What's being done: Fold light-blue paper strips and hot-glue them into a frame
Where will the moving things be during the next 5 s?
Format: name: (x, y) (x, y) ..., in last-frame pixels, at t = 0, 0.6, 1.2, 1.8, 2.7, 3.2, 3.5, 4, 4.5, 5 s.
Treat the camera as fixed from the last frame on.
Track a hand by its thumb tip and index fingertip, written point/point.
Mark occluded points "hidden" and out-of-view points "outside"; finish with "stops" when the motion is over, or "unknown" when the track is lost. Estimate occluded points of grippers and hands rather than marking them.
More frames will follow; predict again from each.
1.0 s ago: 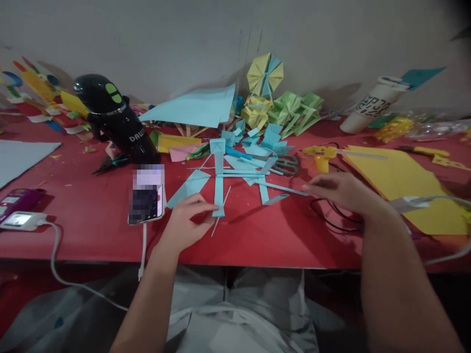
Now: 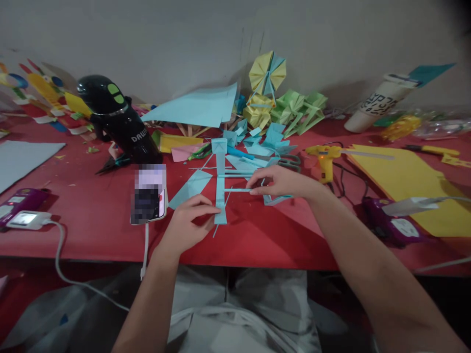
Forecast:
light-blue rolled paper stick: (244, 190) (239, 202) (240, 204) (243, 204) (245, 204) (244, 204) (245, 203) (245, 202) stops
left hand: (212, 215)/(223, 212) (214, 215)/(221, 212) (215, 215)/(222, 212) (214, 213)/(223, 205) (219, 206)/(218, 210) (219, 202)/(213, 207) (220, 201)/(213, 205) (219, 201)/(212, 206) (217, 200)/(213, 204) (219, 194)/(213, 203)
right hand: (250, 193)/(248, 192) (245, 204)/(242, 205) (243, 205)/(240, 206) (247, 198)/(240, 200) (271, 207)/(269, 206) (268, 204)/(262, 205) (268, 204)/(266, 208) (267, 203)/(262, 203) (266, 198)/(275, 206) (268, 192)/(275, 200)

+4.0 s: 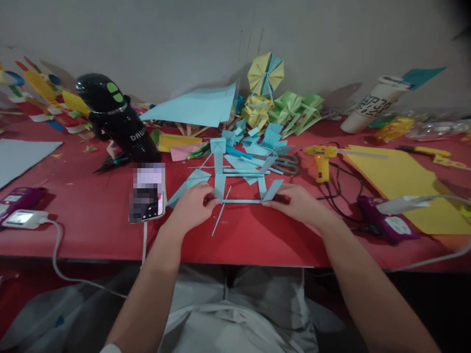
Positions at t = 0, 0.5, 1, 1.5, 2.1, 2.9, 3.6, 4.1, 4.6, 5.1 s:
left hand: (217, 200)/(210, 204) (216, 199)/(211, 203) (218, 193)/(211, 202) (217, 190)/(213, 188) (217, 194)/(224, 185) (221, 197)/(225, 185) (217, 193)/(220, 194) (216, 198)/(221, 200) (214, 204)/(222, 199) (211, 205)/(221, 197)
right hand: (265, 202)/(260, 202) (264, 197)/(273, 205) (266, 191)/(273, 199) (261, 191)/(270, 186) (262, 192)/(257, 184) (262, 193)/(255, 183) (264, 190)/(261, 190) (265, 193)/(261, 197) (266, 197)/(259, 199) (267, 198)/(259, 200)

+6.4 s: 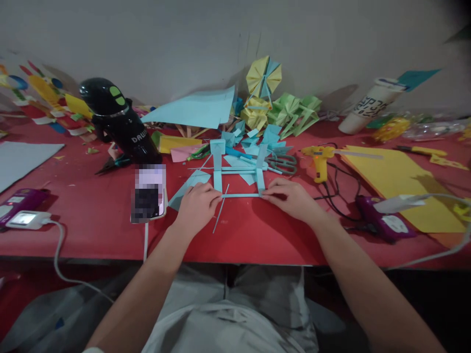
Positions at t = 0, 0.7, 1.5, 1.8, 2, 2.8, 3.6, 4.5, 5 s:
left hand: (218, 198)/(220, 198) (216, 198)/(220, 201) (210, 202)/(223, 199) stops

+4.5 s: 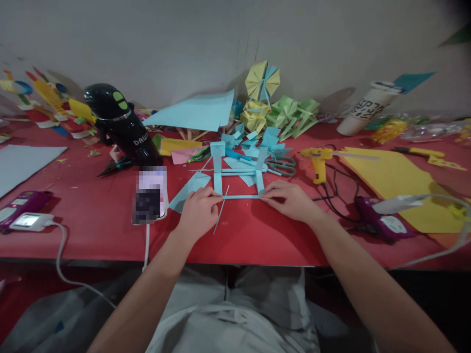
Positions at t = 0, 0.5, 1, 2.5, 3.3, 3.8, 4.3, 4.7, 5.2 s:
left hand: (210, 204)/(223, 201) (210, 204)/(223, 199) (210, 204)/(224, 200) (219, 199)/(216, 188) (215, 200)/(212, 181) (216, 201)/(217, 190) stops
right hand: (264, 198)/(261, 202) (264, 198)/(261, 204) (264, 199)/(260, 203) (263, 195)/(268, 189) (261, 198)/(267, 190) (261, 200)/(265, 199) stops

